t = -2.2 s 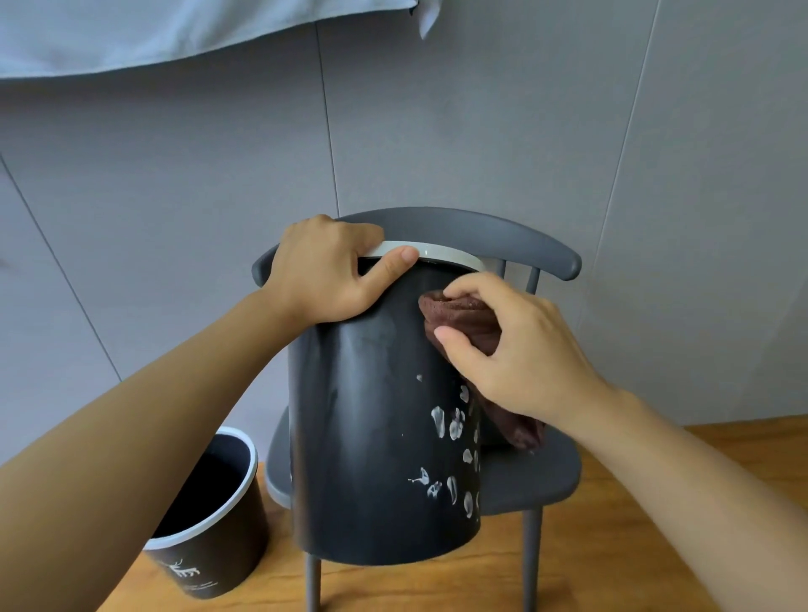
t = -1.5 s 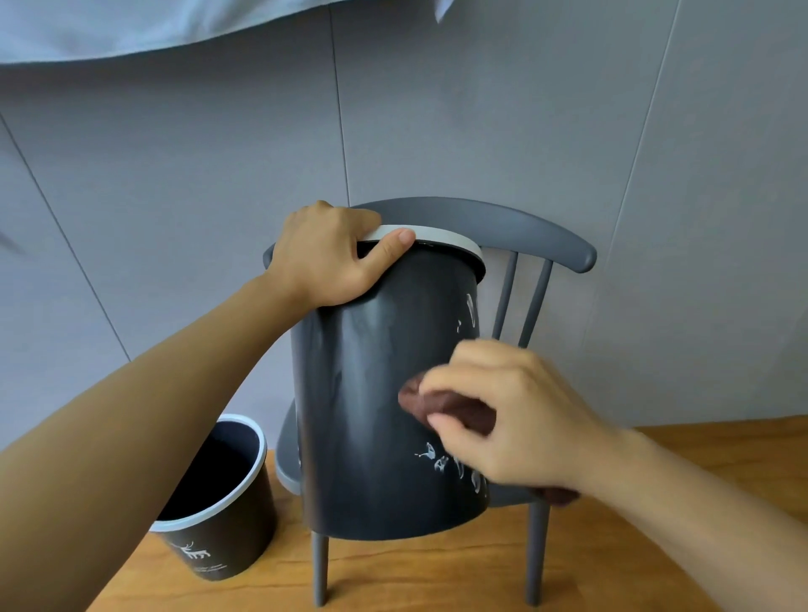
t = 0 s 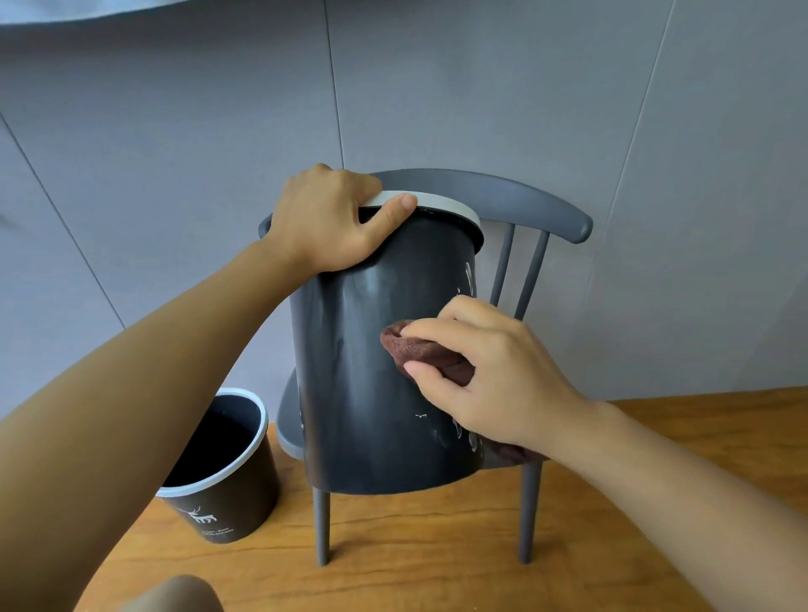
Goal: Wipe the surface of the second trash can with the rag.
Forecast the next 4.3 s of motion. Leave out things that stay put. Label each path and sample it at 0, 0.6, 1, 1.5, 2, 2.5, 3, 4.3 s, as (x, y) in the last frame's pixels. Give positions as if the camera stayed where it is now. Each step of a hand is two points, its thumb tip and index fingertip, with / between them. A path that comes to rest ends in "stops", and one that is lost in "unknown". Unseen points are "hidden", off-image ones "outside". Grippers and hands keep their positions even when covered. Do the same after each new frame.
black trash can with gray rim and white smudges: (385, 347) (380, 341) (380, 338) (386, 339) (387, 341) (386, 342) (366, 354) (383, 361)
brown rag: (439, 360) (464, 402) (482, 425) (462, 457) (489, 462) (514, 438) (514, 407) (460, 293)
left hand: (405, 195)/(342, 215) (393, 195)/(332, 217) (393, 193)/(333, 215) (402, 196)/(340, 217) (406, 198)/(343, 216) (400, 197)/(338, 217) (338, 201)/(338, 219) (408, 190)/(368, 215)
right hand: (415, 360)/(406, 332) (437, 403)/(421, 375) (451, 418)/(437, 392) (433, 455)/(416, 424) (458, 451)/(439, 423) (479, 425)/(462, 410) (485, 364)/(469, 346) (452, 270)/(442, 233)

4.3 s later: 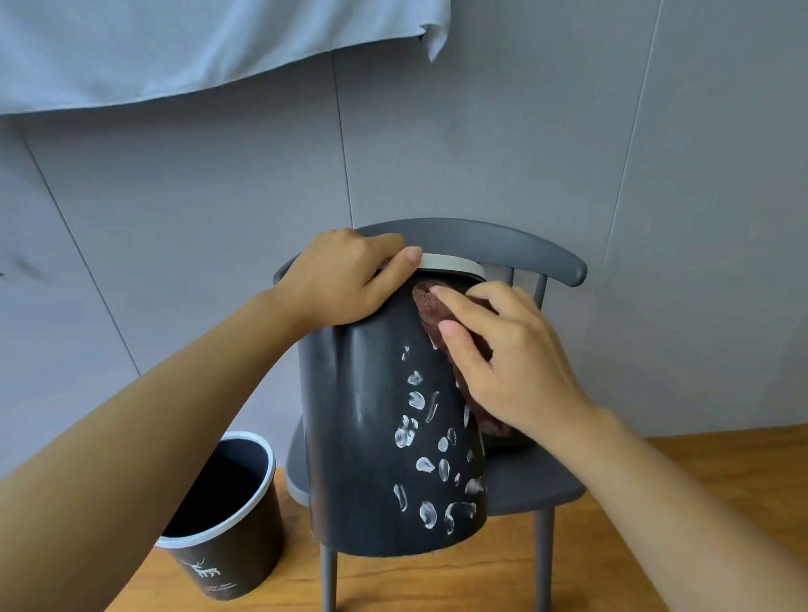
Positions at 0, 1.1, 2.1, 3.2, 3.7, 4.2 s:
brown rag: (462, 341) (461, 329) (446, 341) (463, 367) (467, 402) (468, 473)
right hand: (453, 320)/(443, 285) (430, 320)/(435, 291) (410, 330)/(408, 318) (429, 352)/(424, 339) (435, 391)/(428, 376) (434, 472)/(428, 460)

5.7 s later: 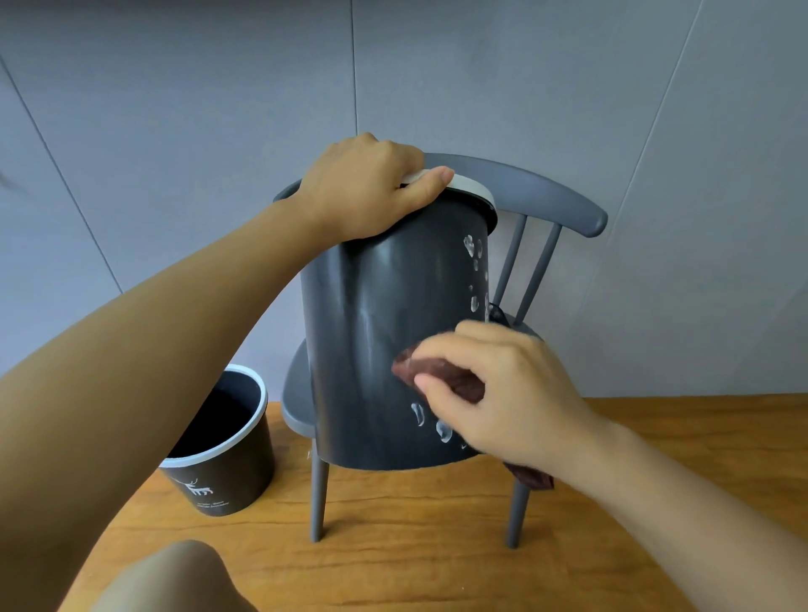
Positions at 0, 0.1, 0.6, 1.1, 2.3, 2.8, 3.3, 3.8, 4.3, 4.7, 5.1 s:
black trash can with gray rim and white smudges: (396, 323) (395, 323) (395, 319) (394, 315) (395, 317) (398, 316) (399, 317) (398, 319) (402, 330) (395, 331) (412, 333)
brown rag: (457, 386) (462, 440) (452, 443) (455, 472) (502, 493) (500, 493) (495, 482) (527, 430) (541, 363) (532, 319) (552, 321)
left hand: (443, 168)/(382, 185) (442, 169)/(381, 186) (439, 170)/(378, 182) (439, 169)/(378, 183) (437, 172)/(375, 184) (445, 172)/(382, 184) (449, 172)/(384, 183) (447, 178)/(419, 183) (441, 176)/(425, 186) (459, 177)/(390, 190) (471, 180)/(393, 186)
right hand: (422, 376)/(410, 364) (424, 436)/(413, 428) (413, 438)/(403, 427) (418, 469)/(409, 455) (464, 482)/(452, 464) (458, 487)/(443, 471) (453, 472)/(436, 452) (484, 371)/(464, 356) (546, 324)/(509, 297) (523, 307)/(557, 234) (541, 294)/(566, 245)

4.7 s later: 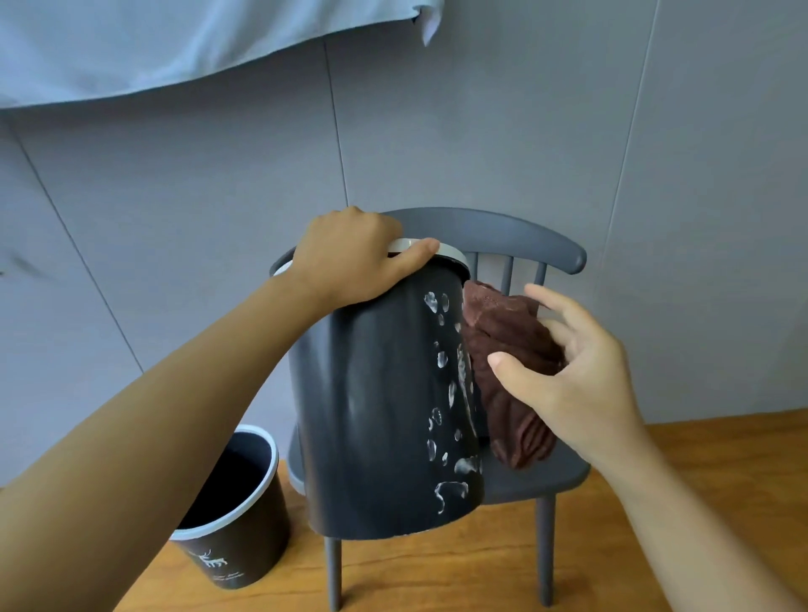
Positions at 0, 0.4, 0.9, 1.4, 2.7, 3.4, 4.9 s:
brown rag: (509, 370) (527, 371) (469, 320) (464, 322) (453, 342) (450, 360) (448, 365)
left hand: (429, 241)/(368, 257) (437, 244)/(369, 255) (430, 242)/(366, 258) (428, 241)/(367, 258) (419, 236)/(357, 258) (415, 239)/(351, 258) (418, 246)/(351, 261)
right hand: (497, 359)/(523, 286) (514, 345)/(529, 298) (463, 329)/(466, 293) (454, 333)/(474, 287) (439, 344)/(424, 324) (431, 364)/(415, 350) (431, 375)/(435, 341)

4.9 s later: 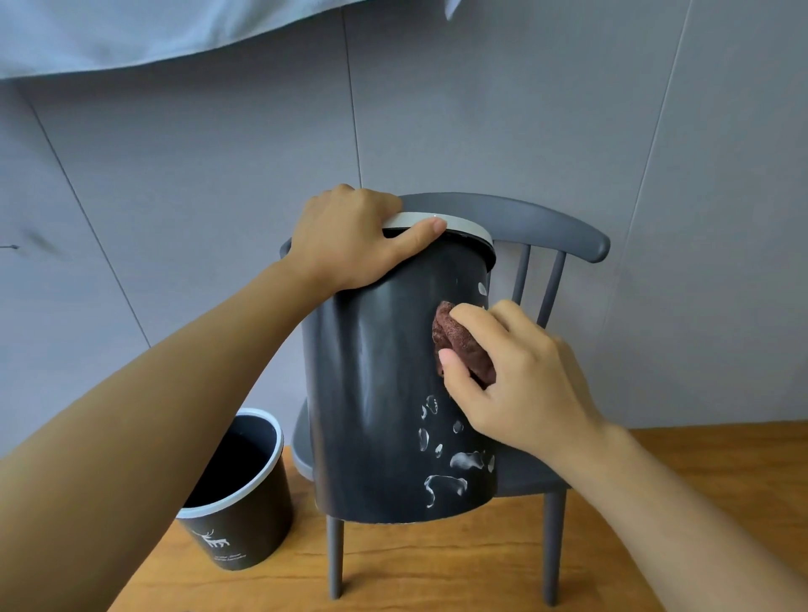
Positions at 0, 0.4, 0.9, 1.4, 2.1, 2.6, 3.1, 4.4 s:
black trash can with gray rim and white smudges: (399, 368) (402, 366) (403, 361) (400, 357) (395, 358) (399, 357) stops
brown rag: (463, 344) (475, 355) (483, 362) (486, 383) (475, 384) (468, 406) (471, 447) (475, 466)
right hand: (445, 354)/(450, 319) (457, 351)/(445, 330) (465, 363)/(449, 333) (470, 383)/(453, 355) (458, 389)/(442, 359) (451, 409)/(428, 384) (455, 457)/(428, 442) (460, 468)/(429, 449)

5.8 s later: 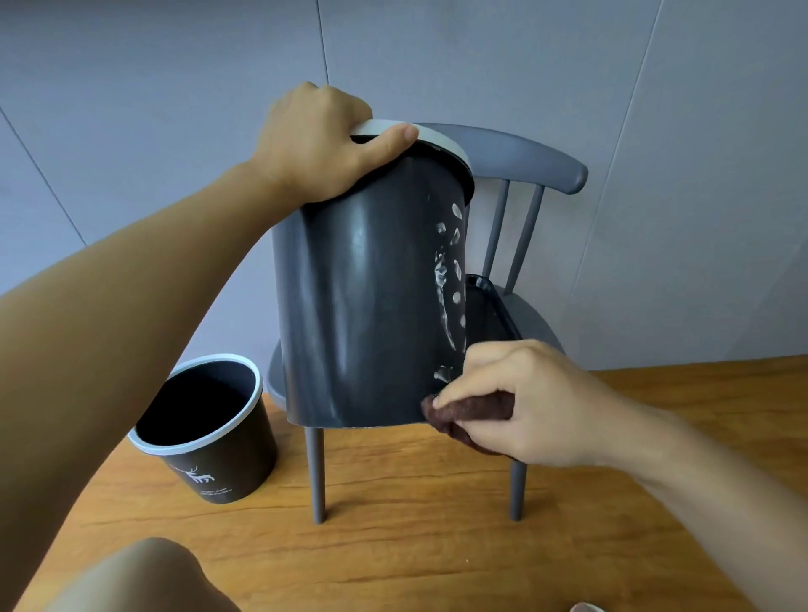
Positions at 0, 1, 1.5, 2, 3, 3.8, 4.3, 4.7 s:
black trash can with gray rim and white smudges: (371, 275) (366, 275) (366, 275) (356, 275) (411, 288) (407, 293) (409, 298) (412, 302)
brown rag: (472, 413) (508, 390) (477, 428) (544, 377) (545, 262) (460, 237) (488, 219) (482, 214)
left hand: (405, 126)/(328, 140) (394, 124)/(318, 144) (394, 124)/(318, 144) (356, 124)/(361, 139) (442, 121)/(363, 143) (433, 121)/(358, 149) (436, 124)/(360, 151) (442, 127)/(365, 152)
right hand: (456, 420)/(429, 410) (478, 375)/(451, 367) (453, 428)/(424, 419) (498, 323)/(481, 313) (542, 202)/(571, 201) (461, 258)/(476, 198) (481, 226)/(483, 167) (470, 204)/(471, 176)

